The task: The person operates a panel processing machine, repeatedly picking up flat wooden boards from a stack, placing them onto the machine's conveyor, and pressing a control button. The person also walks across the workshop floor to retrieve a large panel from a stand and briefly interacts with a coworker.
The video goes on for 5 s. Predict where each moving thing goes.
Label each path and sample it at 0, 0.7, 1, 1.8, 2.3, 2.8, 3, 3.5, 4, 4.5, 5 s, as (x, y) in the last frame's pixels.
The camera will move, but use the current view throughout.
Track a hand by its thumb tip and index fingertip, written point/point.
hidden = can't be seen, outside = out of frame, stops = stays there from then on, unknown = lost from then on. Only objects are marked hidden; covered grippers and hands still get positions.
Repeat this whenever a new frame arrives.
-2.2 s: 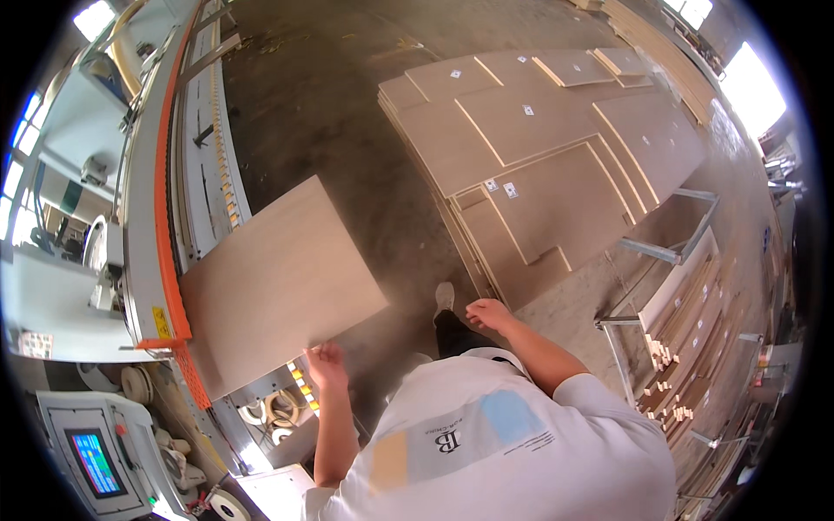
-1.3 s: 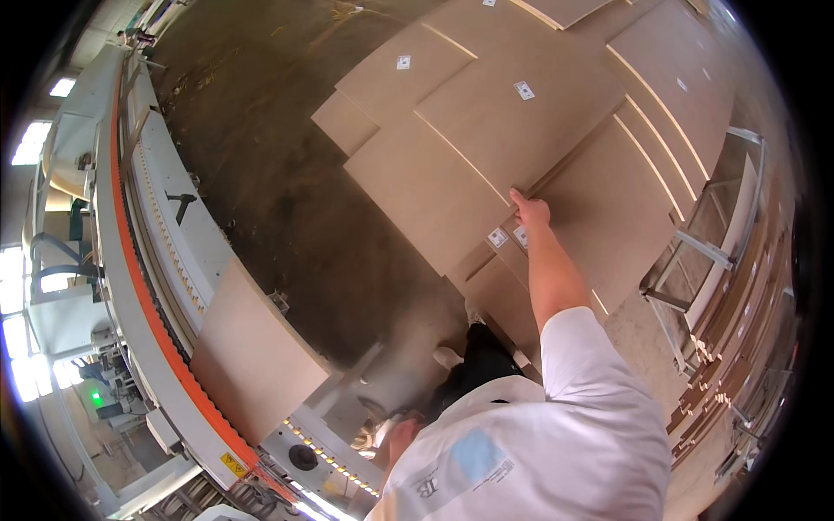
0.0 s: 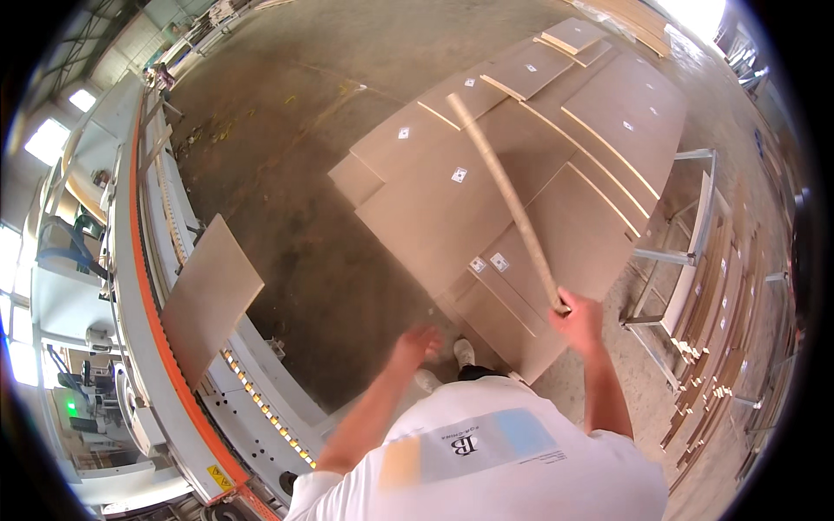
brown wooden board: (508, 195) (454, 298) (390, 331) (349, 495) (330, 518) (308, 501) (296, 480) (172, 278) stops
long brown wooden board: (463, 186) (463, 186) (463, 186) (463, 186) (463, 186) (463, 186) (463, 186) (463, 186) (461, 201) (468, 239) (551, 240)
left hand: (429, 332)/(436, 330) (448, 330)/(445, 330) (412, 386)/(410, 375) (397, 498)/(399, 487) (408, 501)/(417, 489) (383, 491)/(393, 479) (367, 480)/(377, 471) (390, 451)/(402, 449) (411, 466)/(410, 463) (386, 448)/(392, 448) (397, 426)/(401, 427)
right hand: (553, 309)/(560, 296) (552, 374)/(568, 347) (530, 318)/(519, 328) (419, 417)/(425, 412) (407, 477)/(415, 469) (425, 439)/(426, 429) (445, 409)/(449, 403) (450, 309)/(451, 310) (447, 284)/(449, 288) (475, 339)/(478, 338) (616, 321)/(620, 328)

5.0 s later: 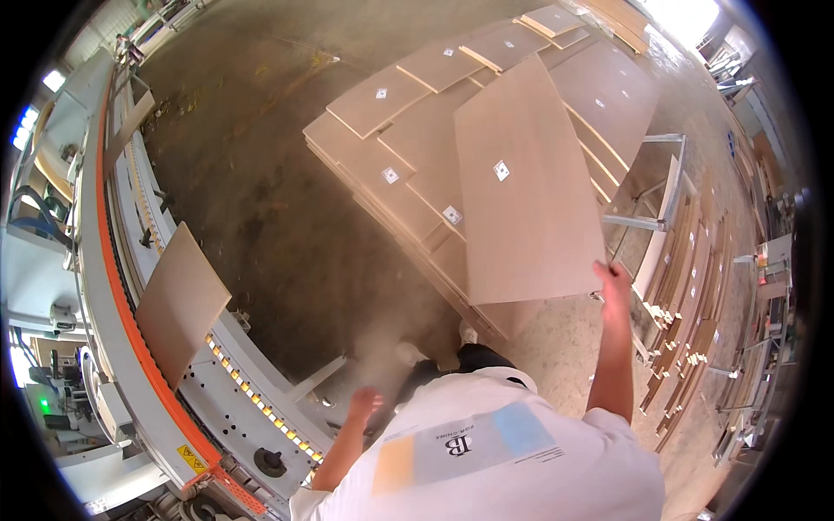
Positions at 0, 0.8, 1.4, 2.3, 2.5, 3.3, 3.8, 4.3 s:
long brown wooden board: (528, 189) (552, 218) (531, 258) (378, 432) (361, 469) (334, 494) (335, 495) (389, 386)
narrow wooden strip: hidden hidden hidden hidden hidden hidden (538, 306) (544, 279)
left hand: (374, 389)/(378, 391) (493, 233)/(494, 236) (507, 300)/(503, 298) (425, 452)/(415, 444) (406, 483)/(401, 476) (392, 480)/(397, 464) (353, 461)/(358, 446) (429, 451)/(432, 449)
right hand: (596, 264)/(601, 271) (596, 324)/(598, 318) (607, 311)/(594, 315) (490, 319)/(486, 324) (462, 357)/(462, 356) (433, 419)/(432, 410) (420, 391)/(428, 387) (502, 284)/(517, 269)

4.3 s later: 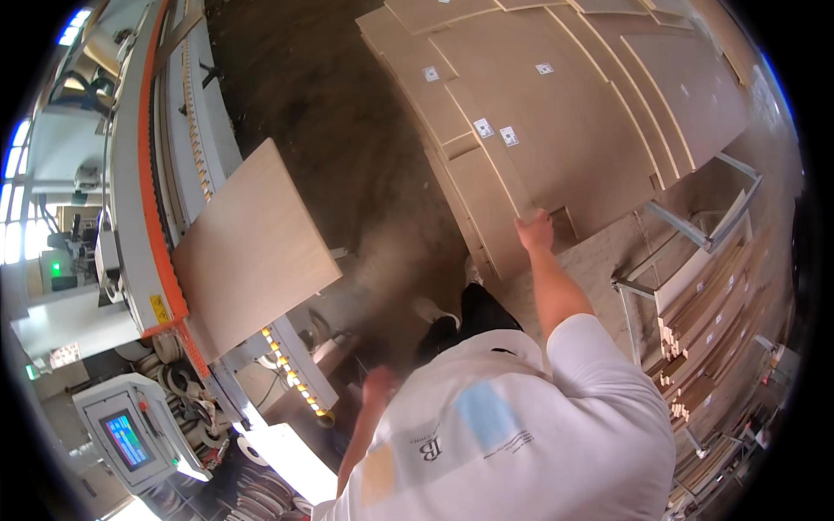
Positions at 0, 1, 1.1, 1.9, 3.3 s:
narrow wooden strip: (558, 227) (681, 277) (695, 290) (717, 388) (723, 324)
left hand: (384, 370)/(388, 369) (405, 309)/(407, 307) (406, 305)/(408, 303) (557, 345)/(554, 339) (543, 368)/(541, 363)
right hand: (516, 220)/(538, 211) (566, 376)/(573, 346) (569, 384)/(581, 354) (670, 390)/(666, 397) (629, 348)/(624, 346)

